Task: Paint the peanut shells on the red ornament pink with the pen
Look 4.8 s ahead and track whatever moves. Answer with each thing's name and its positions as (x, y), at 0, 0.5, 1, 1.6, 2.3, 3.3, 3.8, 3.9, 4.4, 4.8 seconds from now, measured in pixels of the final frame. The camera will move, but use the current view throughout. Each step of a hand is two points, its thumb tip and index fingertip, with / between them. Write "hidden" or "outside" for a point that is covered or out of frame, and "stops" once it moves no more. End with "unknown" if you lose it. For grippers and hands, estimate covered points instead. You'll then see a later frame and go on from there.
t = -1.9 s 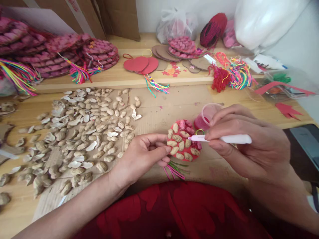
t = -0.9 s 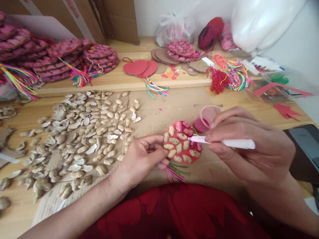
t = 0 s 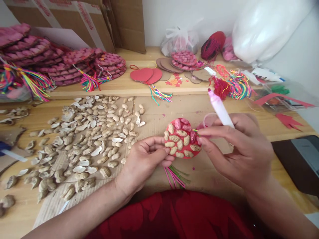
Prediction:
red round ornament with peanut shells: (182, 139) (183, 138) (183, 140) (183, 139) (181, 136) (184, 141) (183, 144) (181, 141) (174, 127) (173, 126)
white paint pen with pink tip: (223, 114) (208, 117) (202, 120) (202, 122) (217, 119) (196, 126) (196, 128) (193, 132) (222, 116) (225, 114)
left hand: (174, 148)/(172, 143) (179, 149)/(174, 146) (180, 151)/(175, 148) (177, 149)/(173, 146) (173, 146)/(170, 143) (176, 154)/(175, 149) (175, 151)/(174, 148) (175, 150)/(172, 147) (167, 138)/(161, 134) (167, 138)/(160, 133)
right hand: (201, 140)/(201, 132) (192, 140)/(194, 136) (192, 142)/(193, 140) (190, 147)/(192, 146) (196, 142)/(197, 137) (190, 143)/(191, 143) (190, 145)/(192, 148) (189, 148)/(190, 150) (198, 139)/(200, 136) (203, 136)/(205, 133)

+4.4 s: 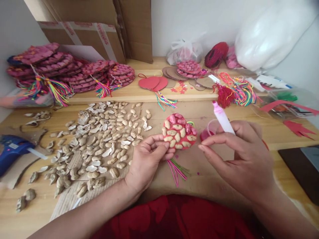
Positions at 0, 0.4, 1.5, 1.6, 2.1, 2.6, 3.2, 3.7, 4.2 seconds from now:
red round ornament with peanut shells: (179, 132) (178, 131) (187, 140) (188, 141) (190, 146) (190, 146) (190, 147) (191, 149) (192, 153)
white paint pen with pink tip: (225, 123) (228, 120) (267, 129) (250, 128) (230, 132) (226, 132) (228, 131) (254, 141) (227, 142)
left hand: (173, 142)/(167, 138) (173, 142)/(166, 137) (178, 149)/(173, 143) (179, 150)/(175, 144) (179, 153)/(176, 147) (179, 152)/(177, 147) (180, 153)/(177, 148) (181, 152)/(178, 147) (180, 153)/(180, 147)
right hand: (202, 144)/(204, 140) (207, 141)/(209, 139) (261, 126)/(253, 121) (244, 126)/(239, 125) (223, 126)/(228, 135) (219, 126)/(224, 133) (223, 125)/(225, 130) (261, 131)/(250, 135) (228, 137)/(224, 139)

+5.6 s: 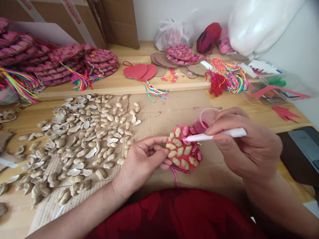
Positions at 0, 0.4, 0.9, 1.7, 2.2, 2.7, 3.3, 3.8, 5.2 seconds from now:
white paint pen with pink tip: (214, 136) (216, 134) (220, 136) (223, 136) (218, 140) (221, 137) (227, 135) (226, 136) (226, 132)
right hand: (210, 136)/(208, 135) (215, 134)/(211, 134) (219, 133)/(214, 135) (222, 134)/(217, 135) (217, 140)/(213, 143) (219, 135)/(214, 137) (225, 132)/(219, 134) (226, 133)/(220, 137) (226, 129)/(219, 131)

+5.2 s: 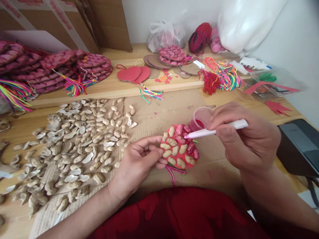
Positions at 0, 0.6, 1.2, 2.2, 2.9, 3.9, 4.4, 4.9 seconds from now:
white paint pen with pink tip: (216, 130) (214, 132) (214, 132) (209, 140) (210, 140) (214, 138) (224, 140) (220, 139)
left hand: (165, 148)/(165, 140) (168, 150)/(168, 139) (168, 148)/(169, 142) (169, 151)/(171, 143) (168, 151)/(170, 143) (167, 149)/(168, 142) (168, 147)/(168, 141) (165, 146)/(166, 141)
right hand: (216, 127)/(210, 129) (213, 130)/(208, 132) (215, 133)/(209, 133) (202, 143)/(202, 141) (205, 142)/(203, 141) (211, 138)/(207, 139) (220, 139)/(215, 142) (212, 142)/(211, 141)

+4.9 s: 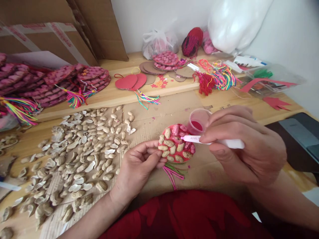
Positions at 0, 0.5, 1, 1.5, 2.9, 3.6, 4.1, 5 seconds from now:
white paint pen with pink tip: (212, 141) (213, 141) (210, 141) (208, 142) (208, 142) (211, 117) (207, 117) (208, 132)
right hand: (205, 144)/(205, 143) (205, 144)/(206, 144) (202, 145)/(204, 145) (202, 149)/(201, 146) (203, 146)/(201, 144) (207, 114)/(210, 115) (201, 116)/(201, 114) (207, 131)/(201, 130)

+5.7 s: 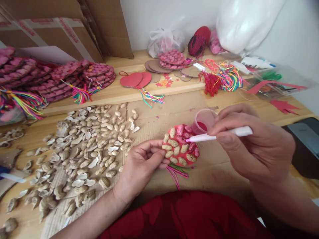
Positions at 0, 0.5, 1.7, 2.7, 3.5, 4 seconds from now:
white paint pen with pink tip: (219, 135) (218, 135) (216, 135) (209, 141) (206, 136) (207, 138)
right hand: (213, 135)/(212, 134) (215, 133)/(212, 134) (211, 139)/(208, 136) (202, 147)/(202, 144) (203, 141)/(201, 135) (203, 143)/(199, 139)

